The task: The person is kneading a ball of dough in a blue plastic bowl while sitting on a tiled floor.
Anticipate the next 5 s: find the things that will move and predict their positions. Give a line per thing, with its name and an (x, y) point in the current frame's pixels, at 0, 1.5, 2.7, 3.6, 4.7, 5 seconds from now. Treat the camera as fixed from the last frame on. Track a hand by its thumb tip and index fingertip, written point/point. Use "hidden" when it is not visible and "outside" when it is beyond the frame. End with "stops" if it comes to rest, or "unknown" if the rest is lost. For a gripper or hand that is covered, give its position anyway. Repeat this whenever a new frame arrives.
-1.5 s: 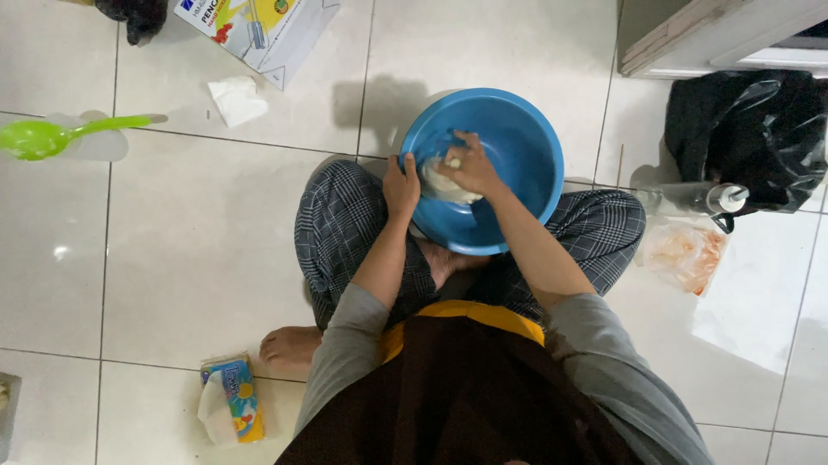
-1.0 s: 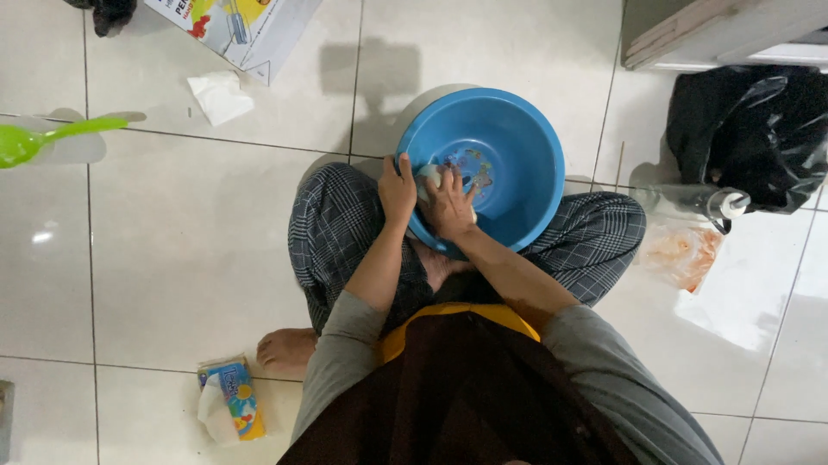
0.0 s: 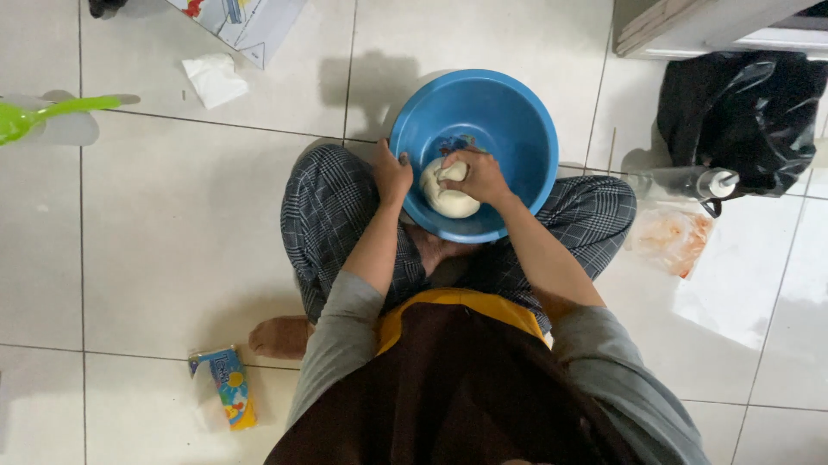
ball of pale dough: (450, 187) (442, 199) (446, 158) (469, 141) (464, 204) (462, 199)
right hand: (437, 184)/(443, 164) (430, 213)/(437, 207) (432, 127)/(444, 121) (465, 182)/(453, 159) (428, 218)/(440, 194) (432, 212)/(439, 191)

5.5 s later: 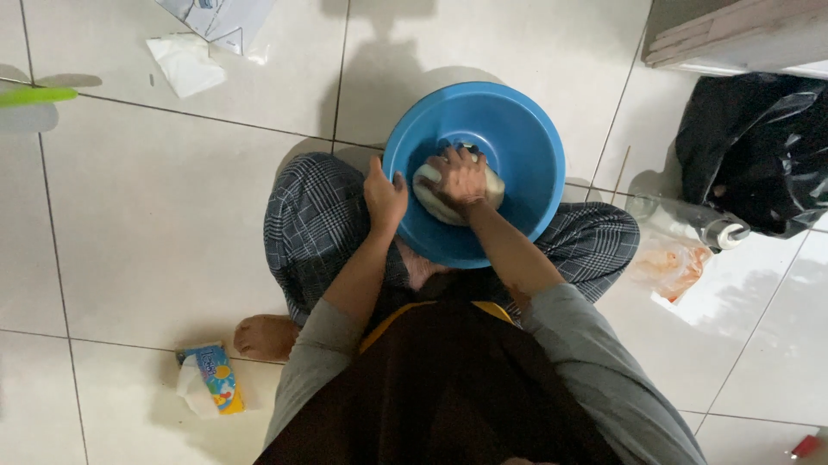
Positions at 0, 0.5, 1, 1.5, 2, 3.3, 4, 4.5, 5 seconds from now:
ball of pale dough: (457, 189) (457, 167) (462, 210) (463, 163) (455, 183) (454, 198) (460, 176) (457, 215) (459, 197)
left hand: (395, 173)/(389, 167) (394, 169)/(380, 152) (399, 164)/(380, 145) (396, 169)/(378, 148) (397, 172)/(381, 152) (396, 175)/(386, 158) (400, 169)/(390, 153) (396, 170)/(381, 148) (393, 170)/(375, 148)
right hand: (420, 180)/(432, 163) (429, 145)/(440, 132) (429, 198)/(447, 190) (450, 201)/(445, 179) (468, 120)/(476, 133) (421, 182)/(433, 166) (435, 141)/(449, 137) (434, 232)/(444, 193) (468, 202)/(499, 162)

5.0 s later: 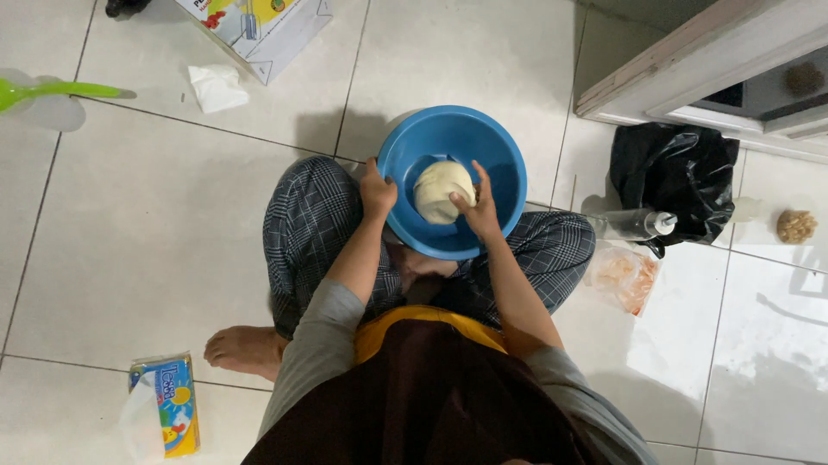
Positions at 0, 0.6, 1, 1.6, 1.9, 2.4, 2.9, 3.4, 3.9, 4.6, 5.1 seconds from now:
ball of pale dough: (444, 191) (438, 206) (436, 209) (437, 205) (438, 192) (440, 176) (445, 189) (442, 206) (456, 170) (436, 201) (437, 192)
left hand: (386, 175)/(370, 158) (387, 182)/(376, 165) (390, 182)/(374, 166) (389, 180)/(384, 173) (389, 171)/(386, 168) (387, 170)/(384, 165) (392, 175)/(379, 161) (386, 174)/(371, 155) (385, 176)/(378, 158) (382, 173)/(365, 157) (378, 182)/(363, 167)
right hand: (452, 192)/(477, 163) (418, 186)/(426, 178) (414, 211)/(422, 192) (406, 212)/(415, 189) (405, 187)/(415, 167) (415, 156)/(429, 144) (420, 167)/(427, 162) (422, 214)/(440, 199) (471, 183)/(487, 160) (403, 215)/(413, 188) (404, 191)/(416, 172)

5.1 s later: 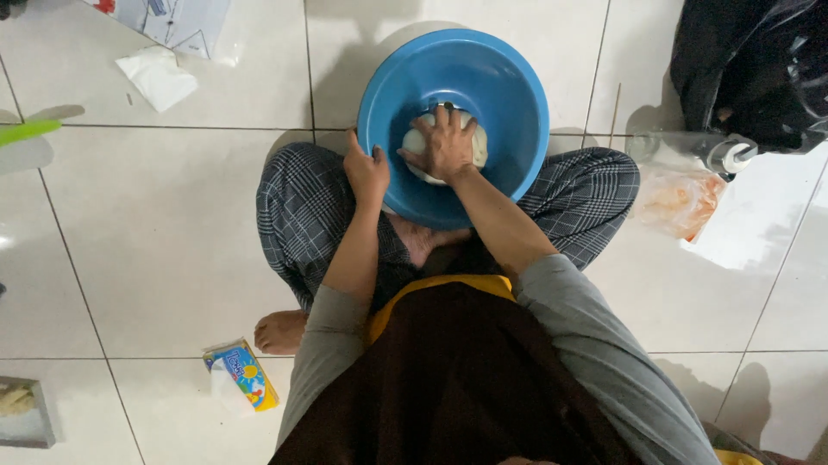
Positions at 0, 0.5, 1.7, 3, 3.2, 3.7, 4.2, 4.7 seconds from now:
blue plastic bowl: (453, 128) (447, 137) (465, 179) (454, 158) (454, 160) (461, 161) stops
ball of pale dough: (444, 146) (442, 147) (452, 212) (431, 170) (438, 209) (446, 181) (435, 203) (446, 193)
left hand: (374, 146)/(353, 131) (370, 156)/(355, 140) (455, 91)/(431, 88) (389, 91)/(386, 101) (384, 100)/(383, 107) (428, 81)/(420, 81) (403, 88)/(390, 94) (381, 112)/(374, 130)
right hand: (405, 153)/(416, 124) (405, 135)/(419, 122) (438, 211)/(433, 182) (400, 143)/(408, 133) (438, 200)/(431, 194) (422, 180)/(424, 151) (433, 183)/(432, 178) (438, 194)/(438, 153)

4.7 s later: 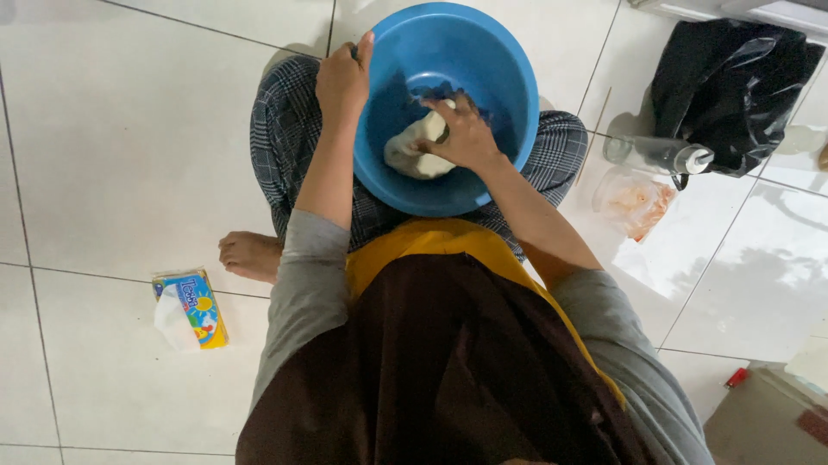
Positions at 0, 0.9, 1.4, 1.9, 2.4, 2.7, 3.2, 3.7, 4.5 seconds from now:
blue plastic bowl: (444, 108) (439, 88) (440, 87) (442, 86) (443, 87) (443, 86) (444, 81) (437, 84) (444, 87)
ball of pale dough: (424, 143) (420, 114) (411, 129) (423, 101) (427, 111) (430, 87) (428, 93) (426, 124) (429, 105)
left hand: (371, 39)/(358, 64) (373, 36)/(355, 59) (371, 30)/(355, 54) (371, 32)/(346, 40) (372, 49)/(349, 42) (368, 57)/(345, 39) (370, 49)/(346, 34) (366, 46)/(342, 34) (369, 53)/(345, 38)
right hand: (416, 143)/(423, 99) (413, 99)/(431, 81) (421, 156)/(412, 127) (399, 118)/(417, 92) (405, 118)/(411, 72) (426, 120)/(440, 69) (434, 16)/(435, 20) (406, 140)/(413, 117) (405, 70)/(413, 70)

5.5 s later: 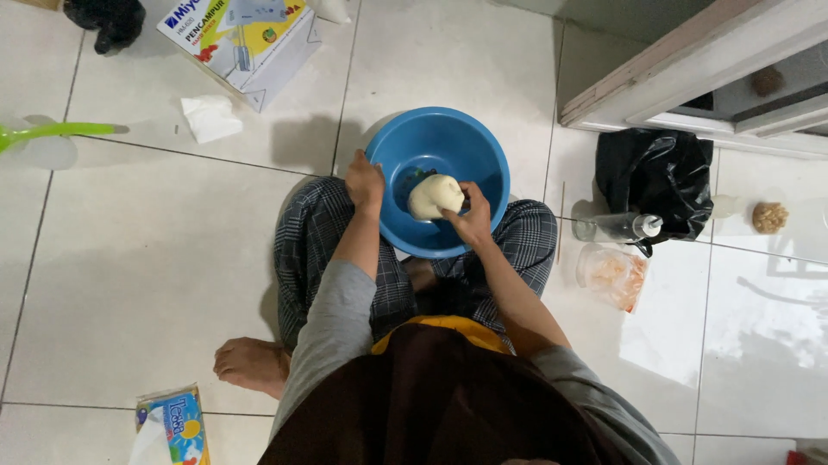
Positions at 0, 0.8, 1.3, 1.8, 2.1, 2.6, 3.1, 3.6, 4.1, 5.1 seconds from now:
ball of pale dough: (436, 198) (421, 201) (421, 195) (421, 183) (425, 190) (433, 215) (450, 150) (428, 184) (426, 184) (427, 209)
left hand: (376, 161)/(362, 156) (373, 162)/(354, 151) (377, 159)/(358, 150) (377, 157)/(359, 147) (380, 151)/(360, 142) (379, 153)/(365, 148) (375, 150)/(360, 139) (378, 152)/(360, 150) (379, 140)/(364, 147) (380, 138)/(363, 144)
right hand: (442, 209)/(454, 187) (411, 206)/(430, 184) (396, 183)/(417, 168) (418, 145)/(426, 134) (409, 166)/(420, 158) (424, 200)/(438, 200) (454, 147)/(457, 148) (436, 201)/(435, 203) (418, 132)/(422, 143) (407, 219)/(415, 195)

